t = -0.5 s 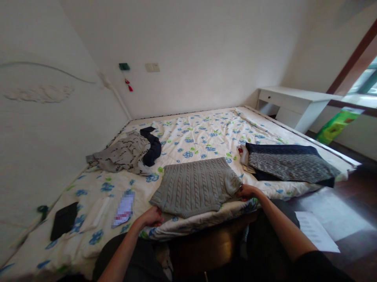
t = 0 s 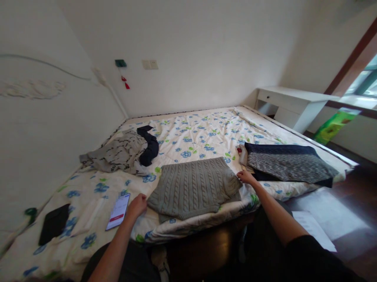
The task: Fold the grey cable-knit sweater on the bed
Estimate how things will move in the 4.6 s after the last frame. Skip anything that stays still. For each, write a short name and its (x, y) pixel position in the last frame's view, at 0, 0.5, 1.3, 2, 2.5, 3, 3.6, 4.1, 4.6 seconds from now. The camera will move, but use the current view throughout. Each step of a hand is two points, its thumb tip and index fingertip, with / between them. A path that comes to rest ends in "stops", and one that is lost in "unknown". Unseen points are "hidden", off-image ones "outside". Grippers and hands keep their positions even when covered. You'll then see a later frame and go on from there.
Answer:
left hand: (146, 201)/(147, 199) (168, 181)/(163, 184) (167, 177)/(164, 179) (167, 180)/(168, 177) (179, 210)/(182, 208) (174, 182)/(174, 182) (169, 167)/(165, 170) (165, 165)/(163, 168) (170, 166)/(167, 168)
right hand: (232, 175)/(235, 176) (224, 171)/(228, 174) (223, 166)/(226, 165) (228, 171)/(225, 168) (221, 198)/(218, 197) (223, 172)/(222, 172) (221, 161)/(225, 162) stops

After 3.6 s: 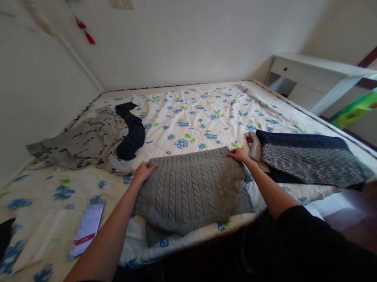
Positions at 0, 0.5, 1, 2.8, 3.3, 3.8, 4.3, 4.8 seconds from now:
left hand: (157, 164)/(153, 167) (152, 162)/(150, 166) (159, 162)/(155, 164) (150, 204)/(145, 205) (152, 214)/(146, 217) (162, 208)/(158, 205) (174, 202)/(175, 188) (171, 179)/(167, 168)
right hand: (227, 155)/(231, 155) (230, 151)/(232, 152) (228, 153)/(231, 153) (245, 171)/(246, 170) (242, 175)/(243, 174) (243, 175)/(244, 173) (219, 177)/(220, 165) (208, 182)/(209, 170)

